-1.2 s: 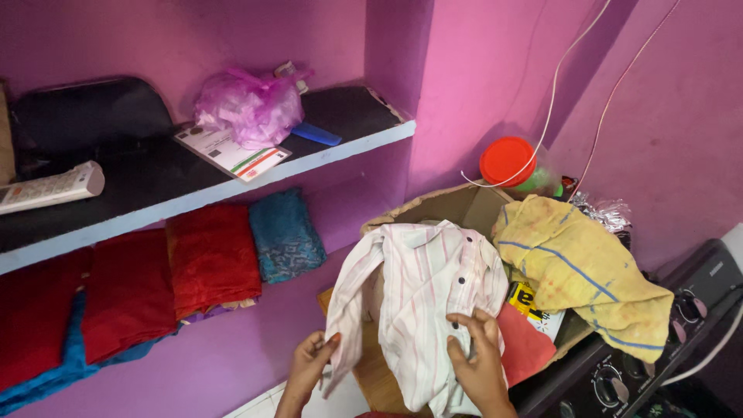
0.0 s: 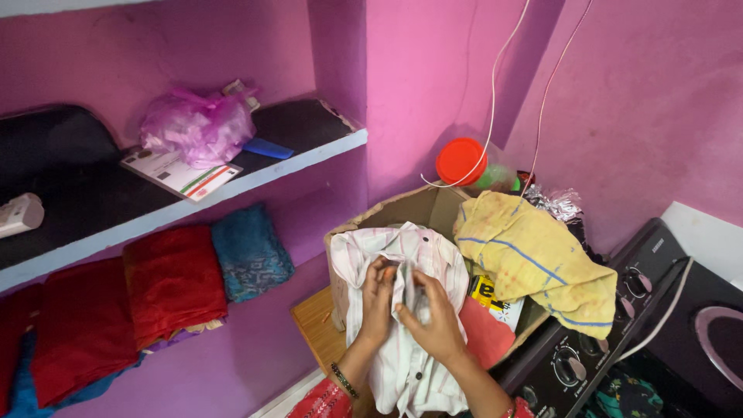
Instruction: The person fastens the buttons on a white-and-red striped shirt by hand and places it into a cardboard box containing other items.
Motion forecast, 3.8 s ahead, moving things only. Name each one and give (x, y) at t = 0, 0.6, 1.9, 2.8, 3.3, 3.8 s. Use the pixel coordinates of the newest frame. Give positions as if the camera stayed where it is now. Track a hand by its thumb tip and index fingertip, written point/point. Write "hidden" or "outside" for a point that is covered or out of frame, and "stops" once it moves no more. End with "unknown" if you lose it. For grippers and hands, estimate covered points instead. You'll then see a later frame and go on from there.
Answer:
left hand: (389, 274)/(389, 259) (401, 287)/(407, 278) (413, 314)/(418, 304) (397, 289)/(393, 286) (409, 304)/(402, 277) (424, 324)/(416, 315)
right hand: (397, 310)/(414, 270) (443, 282)/(442, 263) (439, 286)/(432, 280) (453, 288)/(453, 279) (456, 288)/(467, 257) (452, 286)/(454, 267)

